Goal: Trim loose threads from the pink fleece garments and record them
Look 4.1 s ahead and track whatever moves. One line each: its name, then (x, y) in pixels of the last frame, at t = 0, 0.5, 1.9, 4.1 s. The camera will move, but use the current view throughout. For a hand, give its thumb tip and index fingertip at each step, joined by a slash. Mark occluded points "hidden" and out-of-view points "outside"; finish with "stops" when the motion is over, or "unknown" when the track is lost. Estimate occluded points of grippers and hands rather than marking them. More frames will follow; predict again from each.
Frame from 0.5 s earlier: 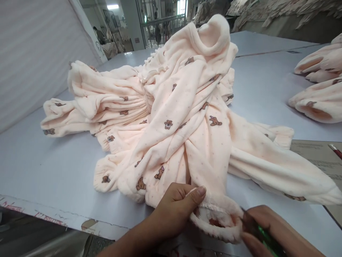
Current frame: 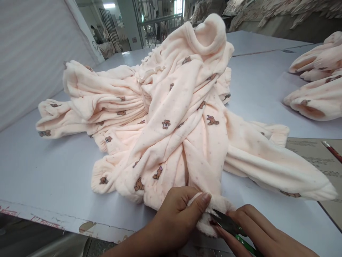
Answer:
green-handled thread snips: hidden (292, 209) (269, 226) (257, 194)
left hand: (209, 193)/(209, 222) (170, 186)/(157, 200) (203, 201)/(209, 182) (137, 176)/(149, 179)

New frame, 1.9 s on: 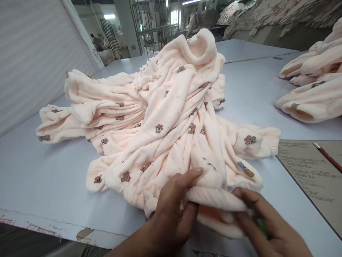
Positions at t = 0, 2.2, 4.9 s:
green-handled thread snips: (260, 225) (252, 195) (247, 183)
left hand: (198, 202)/(203, 183) (135, 179)/(147, 182) (190, 180)/(183, 202)
right hand: (230, 206)/(225, 192) (229, 191)/(233, 177) (218, 185)/(226, 185)

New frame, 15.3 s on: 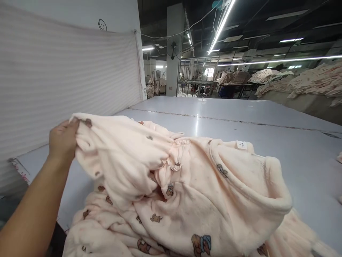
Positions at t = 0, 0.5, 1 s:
left hand: (86, 127)/(92, 134) (173, 156)/(180, 146) (176, 163)/(178, 165)

